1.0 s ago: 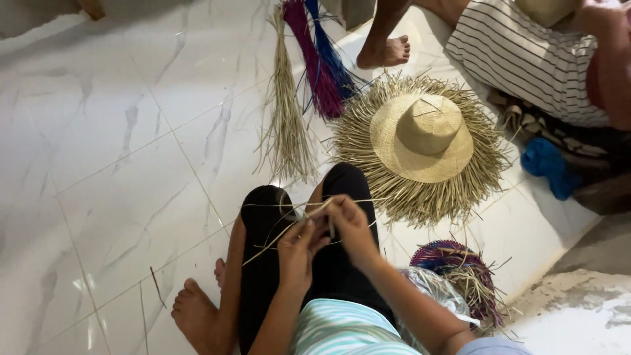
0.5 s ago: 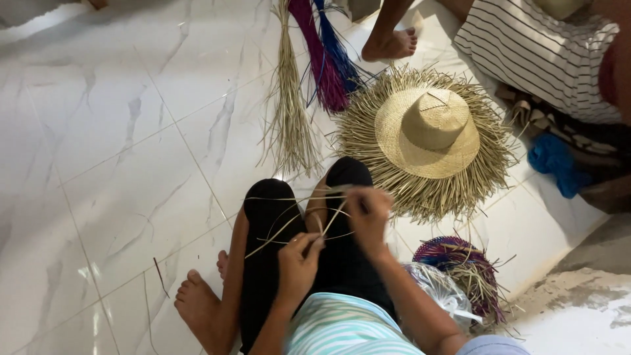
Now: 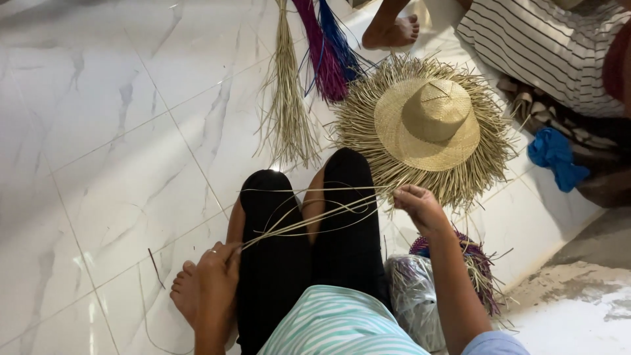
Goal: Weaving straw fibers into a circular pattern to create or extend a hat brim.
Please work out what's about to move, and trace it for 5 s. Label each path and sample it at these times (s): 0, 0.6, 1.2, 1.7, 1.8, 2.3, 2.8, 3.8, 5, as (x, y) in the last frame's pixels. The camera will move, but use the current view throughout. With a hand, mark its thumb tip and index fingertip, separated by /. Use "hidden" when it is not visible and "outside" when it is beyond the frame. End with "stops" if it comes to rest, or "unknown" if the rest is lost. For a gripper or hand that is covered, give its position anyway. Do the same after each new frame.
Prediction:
small bunch of loose straw strands: (314, 219) (308, 235) (319, 214) (319, 216) (318, 216) (313, 228) (315, 221) stops
left hand: (237, 253)/(237, 249) (231, 268)/(226, 228) (344, 257)/(346, 190) (318, 217)/(322, 207) (315, 215)/(321, 211) (310, 250)/(309, 200) (249, 204)/(234, 177) (272, 224)/(270, 219) (190, 198)/(195, 193)
right hand: (395, 195)/(396, 195) (368, 206)/(371, 206) (367, 209)/(369, 207) (387, 195)/(393, 184) (383, 184)/(390, 175) (305, 143)/(305, 139) (294, 145)/(297, 147) (282, 215)/(275, 212) (383, 117)/(387, 110)

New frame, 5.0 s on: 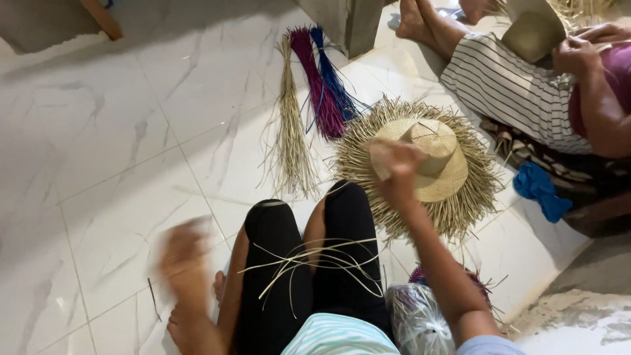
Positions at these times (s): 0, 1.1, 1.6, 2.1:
single straw strand: hidden (291, 220) (272, 220) hidden
left hand: (190, 234)/(195, 229) (286, 234)/(287, 227) (247, 245)/(252, 240) (220, 232)/(216, 226)
right hand: (368, 159)/(371, 153) (294, 222)/(287, 215) (340, 172)/(341, 175) (362, 182)/(358, 178)

